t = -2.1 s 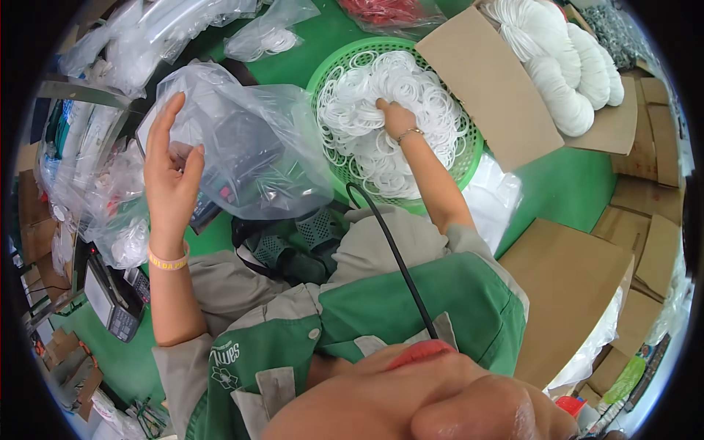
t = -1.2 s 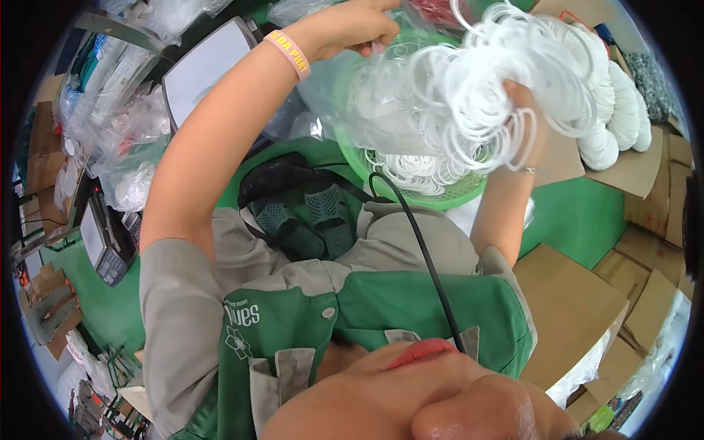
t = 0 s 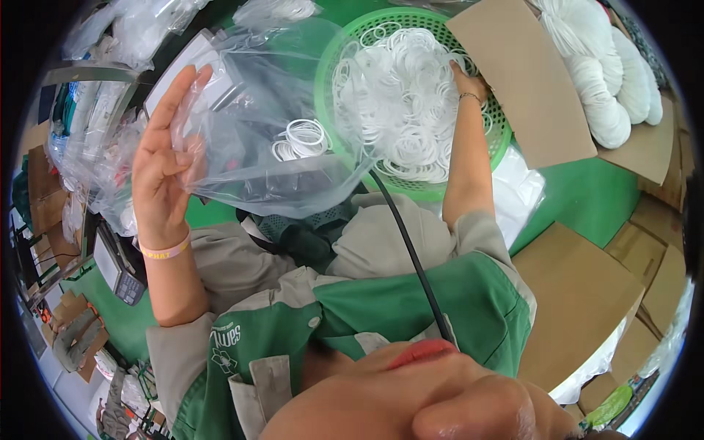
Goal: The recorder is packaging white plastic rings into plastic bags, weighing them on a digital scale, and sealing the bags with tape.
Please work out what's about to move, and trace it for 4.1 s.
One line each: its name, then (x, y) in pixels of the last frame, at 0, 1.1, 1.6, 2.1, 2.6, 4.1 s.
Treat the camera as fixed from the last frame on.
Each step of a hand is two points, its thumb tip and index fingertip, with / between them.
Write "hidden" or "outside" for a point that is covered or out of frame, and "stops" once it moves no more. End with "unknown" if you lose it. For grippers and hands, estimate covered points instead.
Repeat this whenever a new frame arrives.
clear plastic bag: (275, 126) (281, 106) (275, 140) (227, 137) (208, 155) (147, 152)
bunch of white plastic rings: (301, 141) (281, 142) hidden hidden hidden hidden
bunch of white plastic rings: hidden (450, 73) (345, 66) (209, 181) hidden hidden
left hand: (185, 158)/(196, 71) (195, 140)/(206, 63) (253, 109)/(252, 40) (118, 162)/(113, 71) (126, 176)/(116, 104) unknown
right hand: (449, 62)/(485, 77) (453, 79)/(464, 60) (348, 72)/(344, 44) (255, 40)/(255, 26) (437, 129)/(458, 89) outside

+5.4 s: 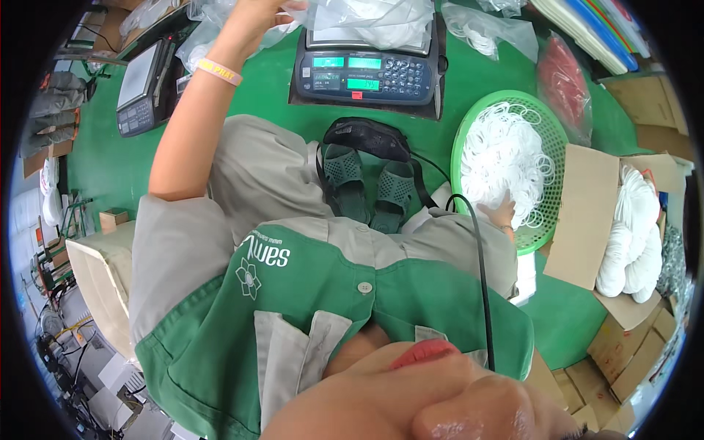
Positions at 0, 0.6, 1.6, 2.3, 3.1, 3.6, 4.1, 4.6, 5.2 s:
clear plastic bag: (372, 20) outside outside (376, 9) stops
right hand: (478, 206)/(510, 189) (513, 144)/(523, 129) outside outside outside outside outside (330, 73)/(320, 48) (518, 29)/(516, 25)

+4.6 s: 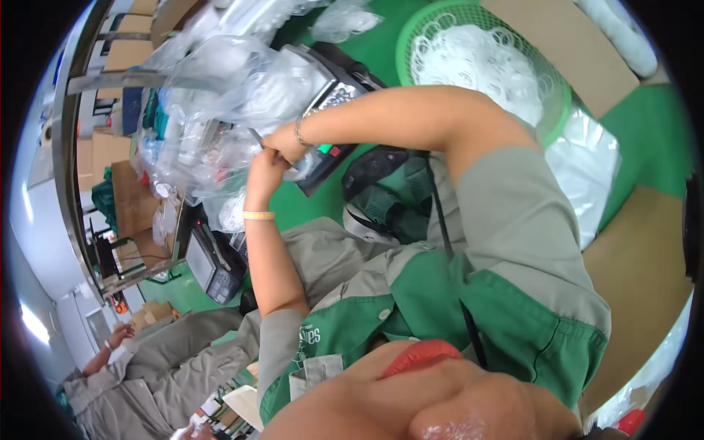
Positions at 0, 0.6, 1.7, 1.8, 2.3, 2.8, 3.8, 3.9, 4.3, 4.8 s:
clear plastic bag: (264, 93) (264, 93) (219, 225) (237, 212) (231, 228) stops
small bundle of white rings: hidden hidden outside outside (316, 134) (285, 142) (281, 156) (281, 149) (289, 134) (267, 144)
left hand: (285, 159)/(284, 154) (203, 120)/(199, 110) (176, 230)/(162, 225) (183, 203)/(189, 202) (327, 159)/(301, 128) (279, 141)/(273, 132) (275, 158)/(276, 140) (278, 148)/(279, 131) (280, 127)/(278, 108) (256, 124)/(258, 110)
right hand: (293, 165)/(274, 157) (331, 3)/(331, 1) outside outside (307, 125)/(302, 124) (275, 140)/(269, 138) (561, 185)/(564, 192) (557, 186)/(559, 192) (558, 135)/(560, 140) (611, 53)/(601, 41)

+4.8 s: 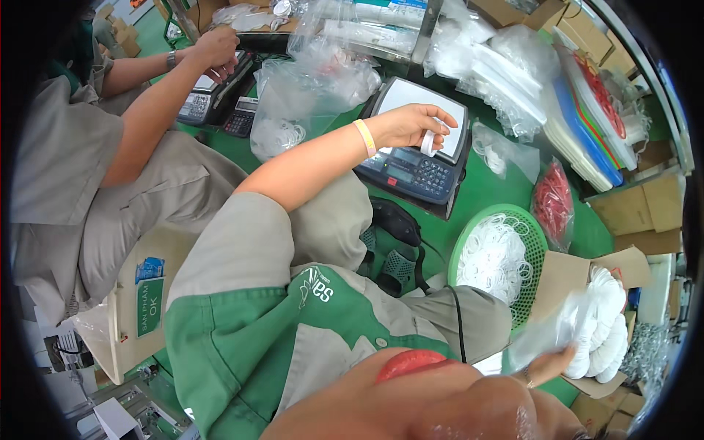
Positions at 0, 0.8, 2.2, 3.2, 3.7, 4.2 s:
clear plastic bag: (550, 333) (498, 198) (551, 270) (474, 192) (475, 173) (437, 234)
small bundle of white rings: (429, 141) (496, 123) hidden hidden hidden (491, 200)
left hand: (450, 132)/(458, 129) (493, 181)/(513, 142) (459, 184)/(467, 189) (484, 146)/(476, 158) (457, 109)/(460, 102) (480, 206)/(474, 199)
right hand: (569, 344)/(572, 336) (547, 201)/(531, 188) (646, 309)/(652, 278) (519, 218)/(518, 215) (505, 223)/(509, 223) (483, 210)/(481, 203)

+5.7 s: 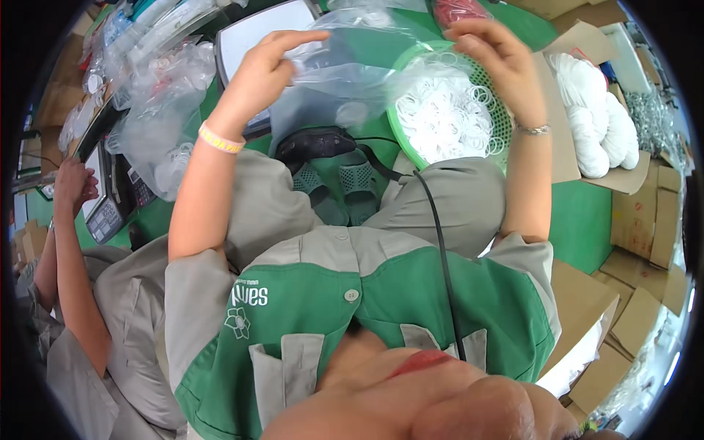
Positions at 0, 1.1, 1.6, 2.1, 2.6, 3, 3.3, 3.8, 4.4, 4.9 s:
clear plastic bag: (347, 77) (358, 57) (365, 45) (362, 59) (388, 60) (416, 70) (388, 81) (400, 78) (368, 61) (378, 57)
small bundle of white rings: (350, 113) (362, 98) (366, 95) (362, 100) (378, 97) (367, 106) (358, 113) hidden hidden hidden
bunch of white plastic rings: hidden hidden hidden hidden (491, 128) (538, 67) (403, 54) (440, 96) hidden hidden
left hand: (290, 62)/(328, 33) (308, 49)/(308, 50) (310, 48)/(328, 19) (310, 54)/(335, 19) (332, 50)/(359, 16) (388, 71)/(398, 13) (391, 60)/(393, 7) (367, 68)/(374, 14) (305, 43)/(312, 7) (313, 39)/(322, 5)
right hand: (471, 42)/(462, 31) (466, 135)/(484, 126) (457, 155)/(467, 140) (445, 160)/(448, 140) (490, 135)/(496, 122) (520, 78)/(519, 63) (411, 80)/(403, 55) (439, 59)/(429, 60) (430, 132)/(447, 110) (440, 120)/(451, 97)

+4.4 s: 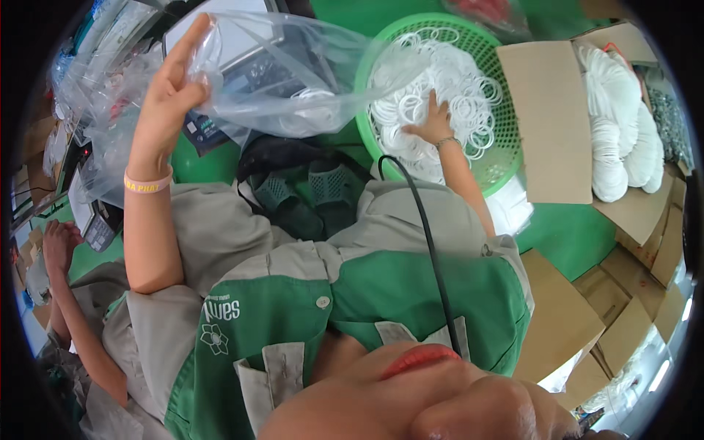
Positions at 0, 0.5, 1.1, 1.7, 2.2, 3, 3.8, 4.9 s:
clear plastic bag: (297, 77) (313, 66) (299, 74) (288, 107) (272, 110) (135, 63) (172, 28) (153, 43)
bunch of white plastic rings: hidden hidden (432, 80) (534, 57) (274, 126) hidden hidden hidden
left hand: (201, 84)/(207, 21) (209, 74)/(223, 12) (213, 85)/(229, 19) (257, 103)/(264, 18) (224, 109)/(222, 15) unknown
right hand: (414, 121)/(437, 94) (426, 110)/(441, 81) (438, 91)/(441, 73) (540, 85)/(556, 63) (325, 85)/(301, 59) unknown

